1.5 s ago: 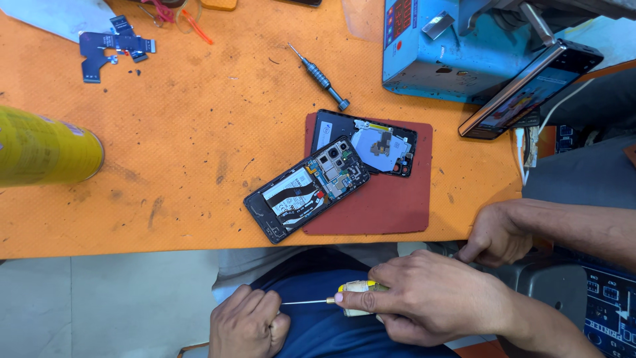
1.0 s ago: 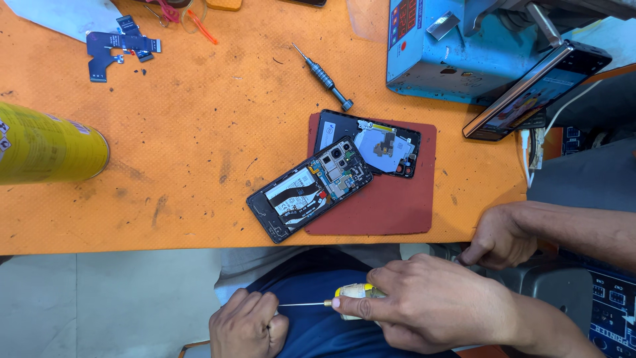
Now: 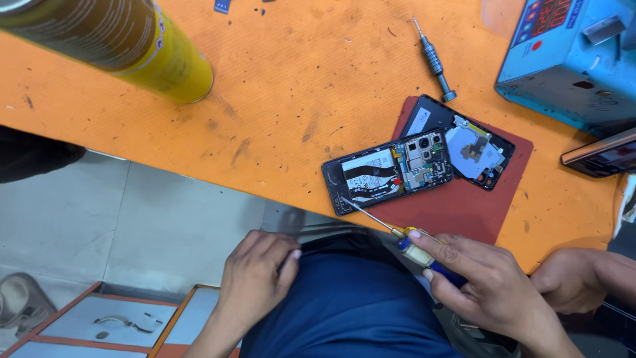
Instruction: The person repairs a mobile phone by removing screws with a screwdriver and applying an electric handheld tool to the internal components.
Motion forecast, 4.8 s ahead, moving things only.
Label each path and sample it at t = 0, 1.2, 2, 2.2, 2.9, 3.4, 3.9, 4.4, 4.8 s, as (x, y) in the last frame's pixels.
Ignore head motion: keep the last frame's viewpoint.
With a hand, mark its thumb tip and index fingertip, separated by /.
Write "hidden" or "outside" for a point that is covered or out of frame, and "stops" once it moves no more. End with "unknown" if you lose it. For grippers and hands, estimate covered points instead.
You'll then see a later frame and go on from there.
blue and yellow electric rotary tool: (421, 256) (413, 255) (407, 259) (407, 260) (409, 263) (411, 266) stops
left hand: (295, 256)/(293, 250) (338, 227)/(315, 168) stops
right hand: (428, 274)/(414, 231) (422, 275)/(403, 232) (416, 279)/(400, 235) (419, 282)/(402, 237) (421, 287)/(403, 241) (425, 292)/(406, 245) (424, 288)/(408, 244) (426, 289)/(410, 245) (430, 294)/(409, 248)

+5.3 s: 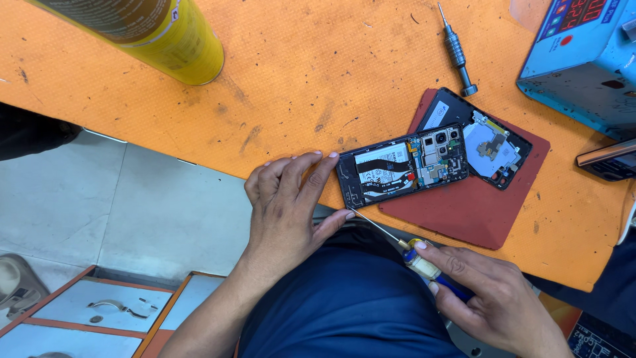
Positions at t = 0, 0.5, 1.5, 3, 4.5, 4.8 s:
blue and yellow electric rotary tool: (425, 267) (426, 265) (422, 262) (420, 259) (412, 251) (414, 257)
right hand: (436, 291)/(423, 246) (436, 286)/(418, 242) (432, 284)/(418, 239) (429, 280)/(419, 239) (421, 275)/(411, 228) (425, 280)/(413, 234)

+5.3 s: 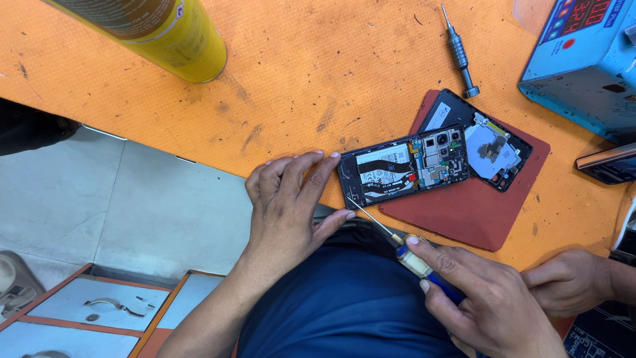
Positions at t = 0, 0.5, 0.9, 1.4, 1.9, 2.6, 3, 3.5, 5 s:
blue and yellow electric rotary tool: (416, 264) (419, 271) (415, 270) (407, 275) (399, 255) (399, 247) (408, 299) (437, 319) (412, 266)
left hand: (352, 220)/(335, 159) (351, 221)/(336, 157) (350, 219)/(333, 157) (350, 219)/(333, 156) (349, 221)/(331, 158) (343, 218)/(322, 159) (316, 285)/(306, 280) (240, 236)/(234, 240) (337, 213)/(337, 158)
right hand: (427, 290)/(412, 238) (431, 297)/(416, 247) (425, 295)/(411, 246) (415, 297)/(405, 249) (407, 283)/(398, 230) (409, 267)/(404, 220) (434, 326)/(401, 290) (446, 345)/(419, 313) (420, 287)/(412, 248)

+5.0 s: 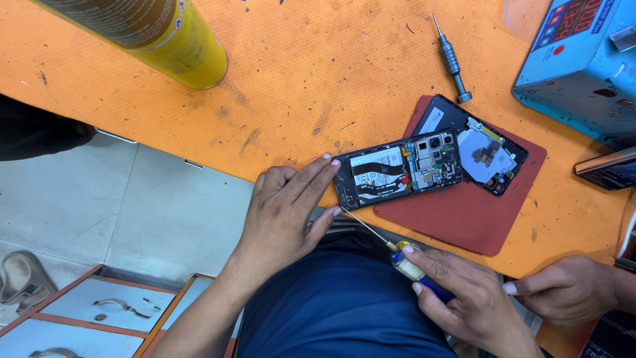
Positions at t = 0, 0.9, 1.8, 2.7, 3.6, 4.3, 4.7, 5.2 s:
blue and yellow electric rotary tool: (410, 266) (407, 275) (407, 276) (405, 272) (460, 256) (478, 259) (526, 264) (475, 259)
opened phone with exposed battery and board: (396, 169) (396, 169) (396, 169) (396, 169) (395, 171) (411, 174) (368, 169) (383, 274)
left hand: (336, 214)/(335, 161) (335, 213)/(335, 162) (335, 213)/(336, 162) (334, 213)/(335, 185) (348, 223)/(331, 153) (381, 186)/(371, 164) (317, 139)/(325, 125) (355, 205)/(418, 223)
right hand: (419, 288)/(410, 249) (414, 300)/(403, 255) (415, 301)/(407, 255) (409, 296)/(403, 250) (458, 279)/(475, 239) (478, 282)/(496, 242) (522, 291)/(555, 249) (479, 284)/(490, 242)

